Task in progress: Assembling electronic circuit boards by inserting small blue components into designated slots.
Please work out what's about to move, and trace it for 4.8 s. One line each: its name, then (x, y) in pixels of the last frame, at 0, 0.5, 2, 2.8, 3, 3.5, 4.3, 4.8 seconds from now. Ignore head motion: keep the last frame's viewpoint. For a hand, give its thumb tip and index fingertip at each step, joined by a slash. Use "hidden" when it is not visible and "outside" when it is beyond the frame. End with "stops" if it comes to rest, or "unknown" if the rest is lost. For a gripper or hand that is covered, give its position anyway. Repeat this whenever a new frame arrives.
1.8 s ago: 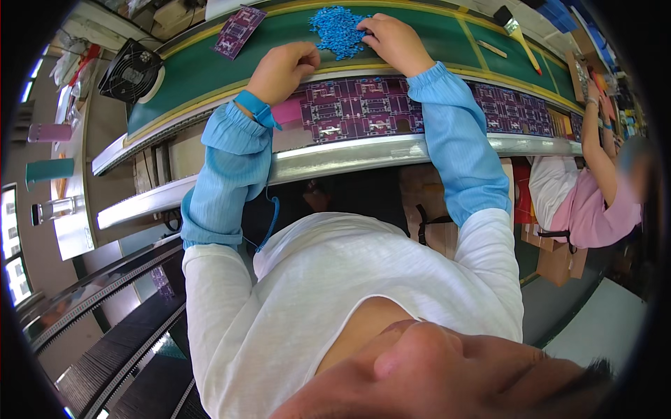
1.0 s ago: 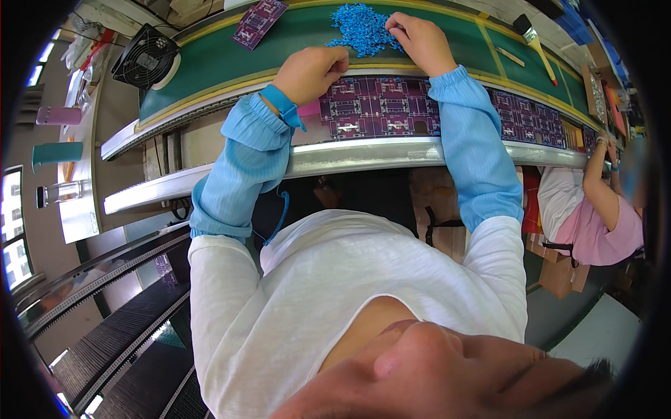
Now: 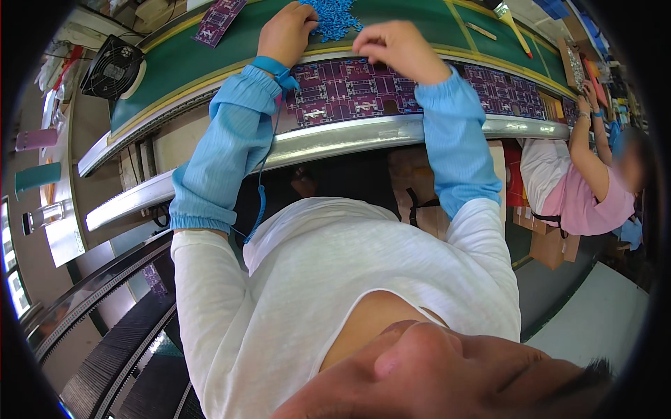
left hand: (314, 25)/(311, 18) (310, 23)/(308, 19) (324, 115)/(329, 105) (324, 117)/(330, 105) (324, 116)/(332, 102) (304, 28)/(298, 23) (289, 23)/(285, 23) (278, 21)/(278, 18)
right hand: (362, 50)/(356, 48) (366, 110)/(364, 106) (371, 113)/(365, 109) (370, 95)/(362, 88) (370, 98)/(365, 92) (377, 106)/(372, 102) (363, 116)/(370, 116) (357, 118)/(365, 114)

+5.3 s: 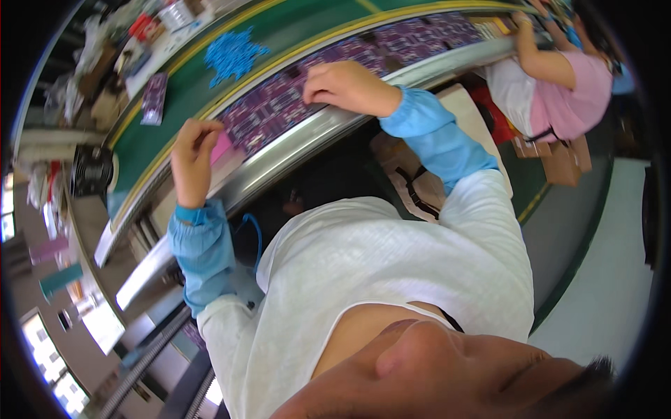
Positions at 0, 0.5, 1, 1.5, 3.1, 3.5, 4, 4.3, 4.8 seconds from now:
purple circuit board panel: (264, 113) (264, 113) (264, 113) (269, 112) (311, 58) stops
purple circuit board panel: (346, 58) (346, 58) (346, 58) (346, 58) (378, 35) stops
purple circuit board panel: (407, 42) (407, 42) (407, 42) (407, 42) (435, 23) (443, 22) stops
purple circuit board panel: (453, 30) (453, 30) (453, 30) (453, 30) (478, 21) (491, 21) stops
left hand: (214, 134)/(219, 131) (239, 149)/(238, 139) (250, 150)/(246, 140) (257, 149)/(254, 141) (179, 137)/(179, 135) (178, 133)/(177, 129) (159, 136)/(163, 124) (154, 128)/(160, 109) (174, 138)/(181, 129)
right hand: (315, 100)/(311, 98) (304, 114)/(299, 111) (304, 116)/(299, 111) (298, 120)/(293, 115) (269, 92)/(278, 85) (209, 129)/(212, 119) (170, 177)/(170, 169) (150, 145)/(150, 140) (165, 142)/(166, 143)

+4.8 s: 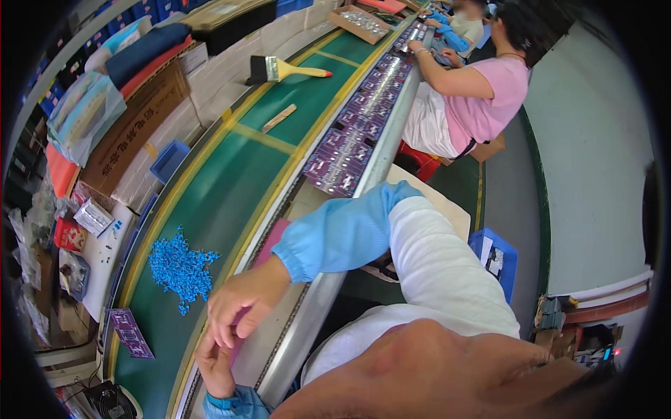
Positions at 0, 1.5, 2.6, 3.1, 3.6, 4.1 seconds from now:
left hand: (226, 339)/(225, 323) (251, 352)/(253, 334) (265, 356)/(263, 343) (272, 362)/(271, 349) (273, 361)/(276, 351) (273, 358)/(265, 343)
right hand: (245, 342)/(236, 346) (252, 341)/(263, 355) (260, 347)/(274, 356) (264, 350)/(277, 356) (263, 348)/(284, 355) (256, 345)/(273, 352)

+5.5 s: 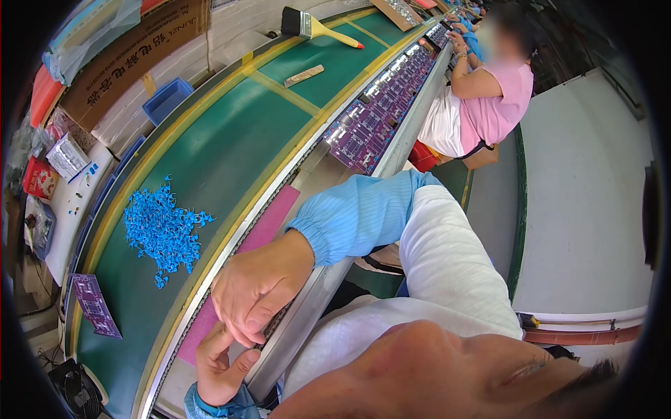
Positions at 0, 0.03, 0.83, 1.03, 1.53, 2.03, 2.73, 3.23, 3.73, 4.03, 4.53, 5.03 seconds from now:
left hand: (263, 353)/(257, 328) (263, 353)/(257, 328) (256, 340)/(256, 325) (247, 334)/(249, 320) (351, 309)/(342, 276) outside outside outside outside outside unknown
right hand: (254, 334)/(270, 338) (254, 334)/(270, 338) (260, 338)/(275, 343) (267, 336)/(274, 337) (364, 186)/(323, 208) (340, 159)/(329, 165) (385, 307)/(355, 340) (385, 312)/(357, 342) (379, 318)/(357, 341) stops

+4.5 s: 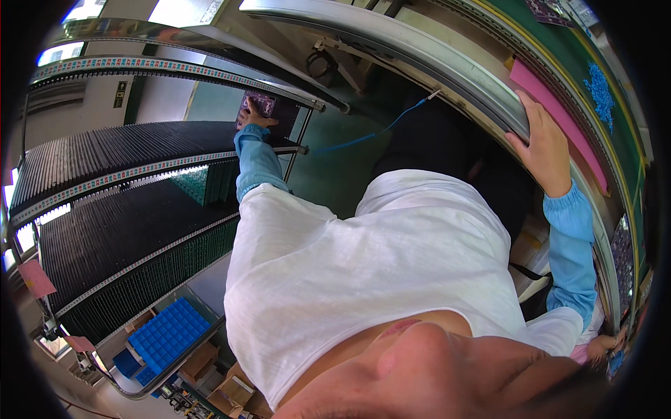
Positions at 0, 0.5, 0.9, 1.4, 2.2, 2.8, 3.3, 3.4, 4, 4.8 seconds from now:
purple circuit board panel: (262, 112) (267, 118) (455, 89) (603, 150) (576, 154) (577, 146) (604, 188) (602, 188) (595, 167) (595, 167)
purple circuit board panel: hidden hidden hidden hidden (581, 132) (572, 125) (562, 119) stops
purple circuit board panel: hidden hidden hidden hidden (568, 113) (499, 51) (469, 25) stops
right hand: (514, 133)/(520, 92) (513, 129)/(519, 89) (551, 151)/(537, 97) (612, 177)/(609, 151) (594, 172)/(594, 155) (593, 161)/(593, 145) (612, 205)/(615, 190) (611, 206)/(614, 193) (611, 176)/(614, 174) (620, 114)/(622, 112)

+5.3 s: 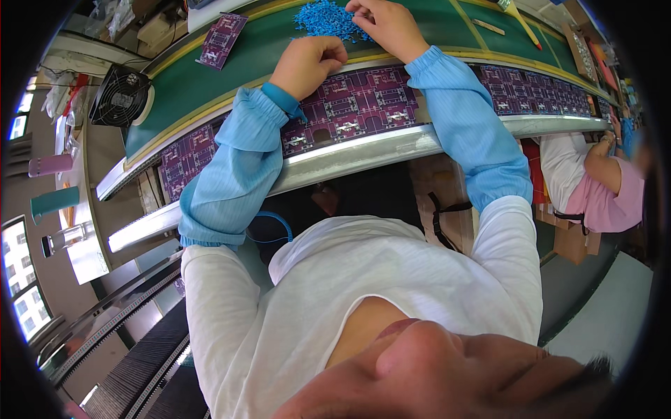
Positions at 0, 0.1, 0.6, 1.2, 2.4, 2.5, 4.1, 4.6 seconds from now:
right hand: (357, 18)/(358, 12) (359, 20)/(358, 14) (364, 29)/(365, 23) (375, 67)/(372, 64) (374, 45)/(375, 45) (376, 40)/(376, 39) (385, 60)/(390, 54) (383, 58)/(389, 52)

